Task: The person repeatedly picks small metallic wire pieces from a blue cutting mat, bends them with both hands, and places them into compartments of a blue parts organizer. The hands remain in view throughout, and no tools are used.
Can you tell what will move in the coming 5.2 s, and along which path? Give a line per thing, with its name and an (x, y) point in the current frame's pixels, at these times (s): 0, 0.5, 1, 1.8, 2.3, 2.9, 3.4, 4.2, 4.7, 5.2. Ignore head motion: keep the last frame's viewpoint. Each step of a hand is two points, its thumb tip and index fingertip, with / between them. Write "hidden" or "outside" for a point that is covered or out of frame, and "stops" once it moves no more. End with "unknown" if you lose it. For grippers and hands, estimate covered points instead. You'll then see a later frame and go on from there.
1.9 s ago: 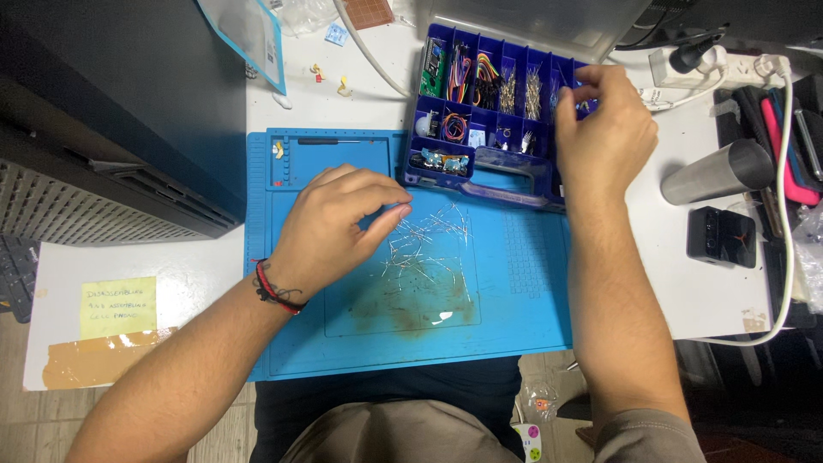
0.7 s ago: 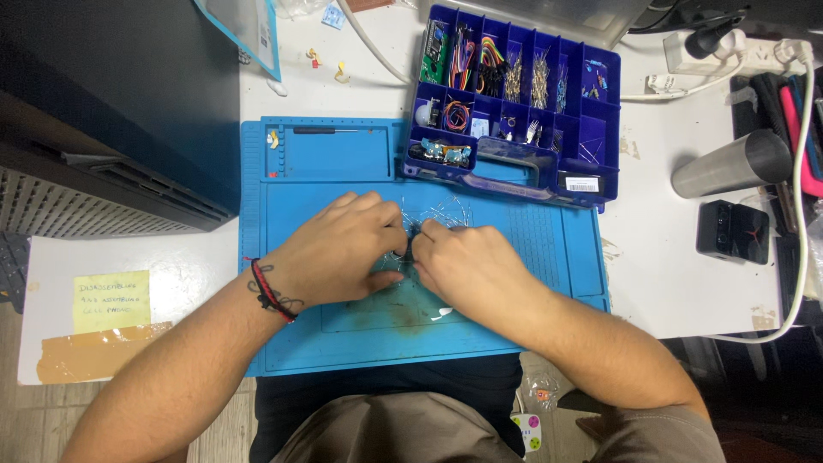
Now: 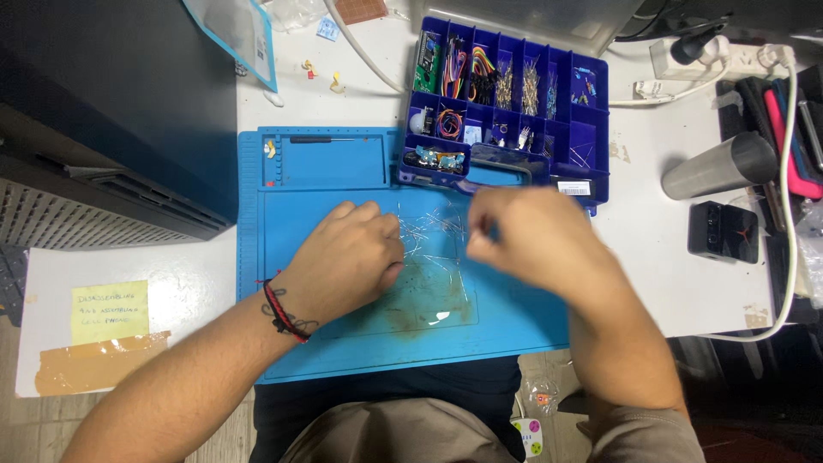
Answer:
small blue resistor: hidden (472, 217) (581, 79) hidden hidden hidden hidden hidden hidden hidden
small blue resistor: hidden hidden hidden hidden (435, 228) (416, 229) (406, 229) (412, 221) (414, 220) (421, 187)
left hand: (395, 270)/(388, 263) (406, 257)/(400, 244) (408, 256)/(395, 245) (391, 240)/(392, 212) (397, 251)/(394, 231) (405, 241)/(401, 230) (403, 226)/(393, 232) (412, 227)/(410, 214) (412, 226)/(412, 217) (404, 209)/(408, 183)
right hand: (474, 234)/(483, 232) (474, 219)/(485, 219) (585, 85)/(585, 80) (473, 237)/(472, 219) (454, 227)/(455, 225) (424, 233)/(432, 232) (410, 235)/(416, 227) (415, 217)/(416, 222) (417, 216)/(417, 219) (439, 188)/(429, 189)

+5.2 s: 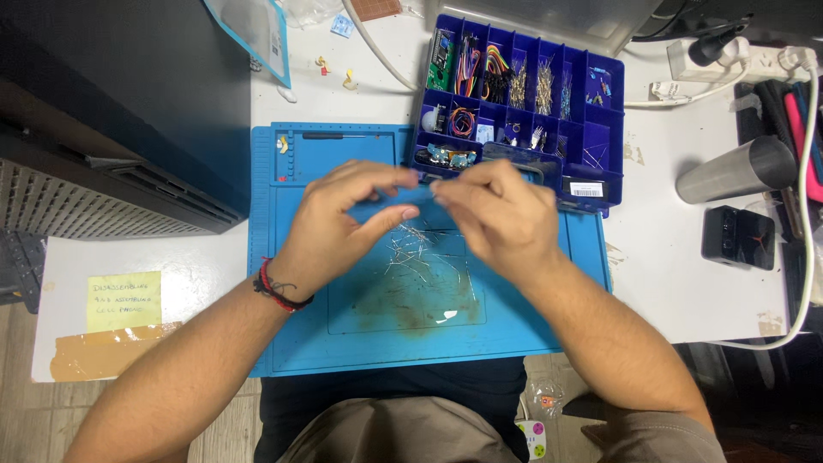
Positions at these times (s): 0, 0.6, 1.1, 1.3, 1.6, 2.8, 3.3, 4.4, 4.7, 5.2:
small blue resistor: (431, 186) (577, 86) hidden hidden hidden hidden hidden hidden hidden hidden
tangle of thin wire resistors: (411, 239) (411, 239) (411, 239) (411, 239) (414, 247) (414, 220) (419, 210) (406, 229) (408, 234) hidden
small bunch of beige resistors: hidden hidden hidden hidden hidden hidden hidden (434, 192) (425, 206) (422, 208)
left hand: (413, 208)/(418, 183) (395, 206)/(397, 196) (402, 276)/(411, 227) (402, 266)/(407, 230) (401, 254)/(399, 242) (405, 229)/(407, 220) (403, 218)/(404, 211) (400, 235)/(409, 218) (416, 241)/(422, 207) (413, 215)/(423, 213)
right hand: (449, 187)/(438, 189) (582, 100)/(586, 95) (576, 87)/(575, 88) (528, 118)/(525, 117) (446, 198)/(445, 196) (424, 211)/(418, 219) (421, 233)/(428, 190) (450, 177)/(448, 180) (431, 193)/(432, 191) (426, 202)/(427, 206)

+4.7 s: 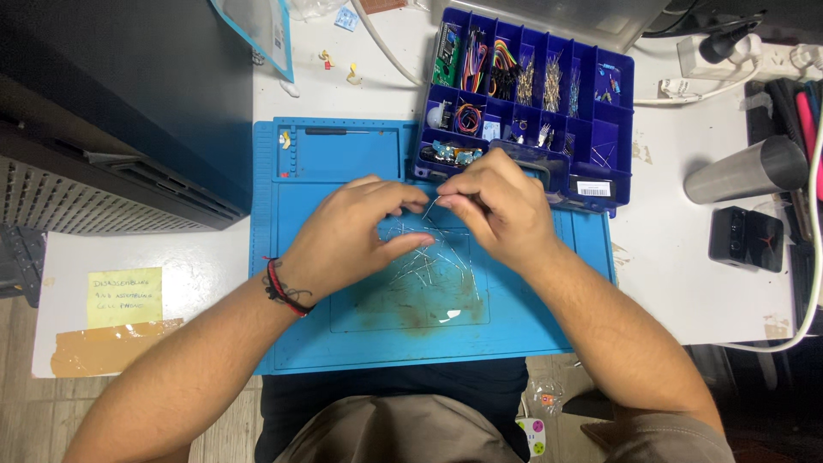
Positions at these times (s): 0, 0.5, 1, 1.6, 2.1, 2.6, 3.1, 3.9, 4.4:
small bunch of beige resistors: (432, 205) (430, 206) (429, 205) (406, 186) (401, 198) (417, 200) (423, 205) (427, 222) (410, 195)
left hand: (422, 240)/(430, 205) (420, 213)/(431, 212) (419, 211)/(430, 209) (389, 186)/(392, 186) (389, 198)/(387, 198) (397, 205)/(400, 200) (409, 208)/(420, 205) (419, 223)/(428, 221) (407, 197)/(412, 194)
right hand: (439, 191)/(440, 189) (434, 200)/(435, 205) (437, 196)/(437, 201) (437, 201)/(439, 188) (442, 201)/(433, 195) (435, 204)/(438, 199) (434, 210)/(432, 205) (435, 219)/(442, 213) (436, 213)/(437, 207)

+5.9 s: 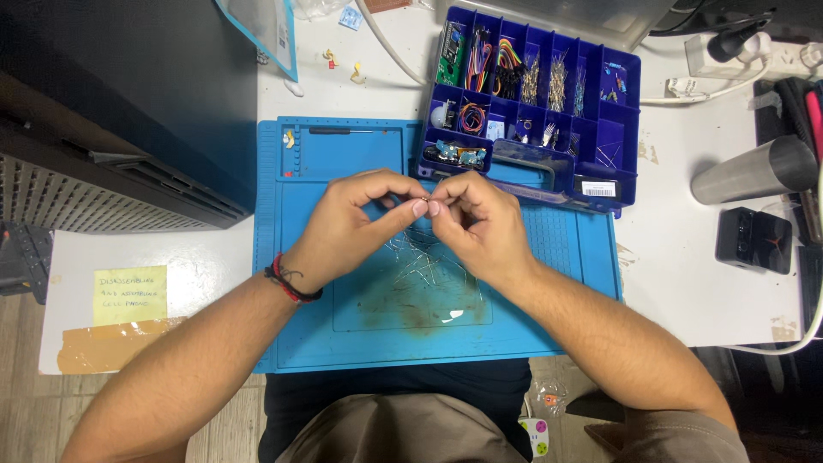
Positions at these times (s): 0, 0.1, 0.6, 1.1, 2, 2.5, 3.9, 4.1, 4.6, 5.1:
right hand: (434, 202)/(436, 204) (436, 202)/(437, 202) (433, 203)/(435, 192) (433, 198)/(435, 193) (427, 207)/(433, 193) (429, 201)/(435, 193) (453, 230)/(457, 224) (439, 225)/(444, 222) (430, 215)/(429, 204) (429, 200)/(434, 196)

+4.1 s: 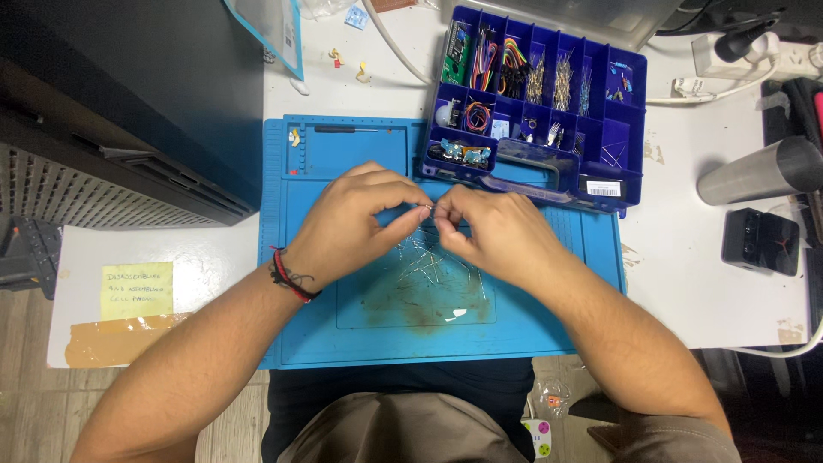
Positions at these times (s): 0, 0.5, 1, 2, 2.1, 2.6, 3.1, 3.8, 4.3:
small bunch of beige resistors: (431, 206) (427, 200) (428, 196) (429, 191) (429, 190) (428, 190) (426, 199) (474, 166) (560, 68)
left hand: (425, 209)/(434, 204) (411, 197)/(421, 191) (416, 198)/(423, 191) (411, 197)/(423, 191) (410, 197)/(418, 190) (407, 192)/(419, 189) (412, 200)/(429, 195) (416, 195)/(422, 164) (421, 206)/(422, 179)
right hand: (442, 224)/(447, 220) (434, 213)/(433, 202) (433, 198)/(438, 194) (440, 187)/(445, 182) (441, 188)/(445, 182) (438, 198)/(443, 184) (432, 199)/(437, 195) (482, 156)/(479, 160) (562, 77)/(567, 45)

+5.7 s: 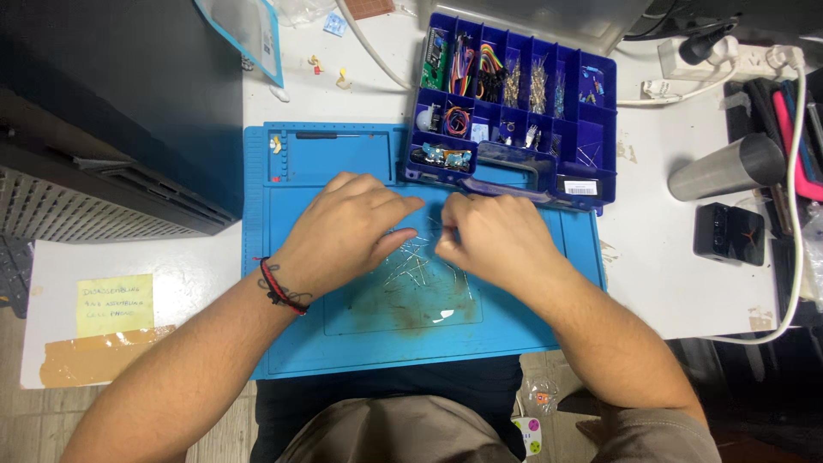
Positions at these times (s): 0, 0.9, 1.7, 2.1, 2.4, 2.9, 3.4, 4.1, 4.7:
left hand: (413, 233)/(417, 208) (413, 240)/(410, 232) (403, 218)/(413, 210) (404, 223)/(409, 210) (402, 218)/(409, 207) (409, 223)/(415, 211) (413, 215)/(416, 206) (411, 214)/(414, 203) (409, 218)/(418, 213)
right hand: (451, 231)/(461, 226) (432, 237)/(446, 239) (472, 208)/(459, 201) (466, 213)/(457, 207) (463, 213)/(462, 205) (427, 229)/(435, 225) (422, 222)/(421, 220) (419, 220)/(422, 216) (424, 224)/(430, 218)

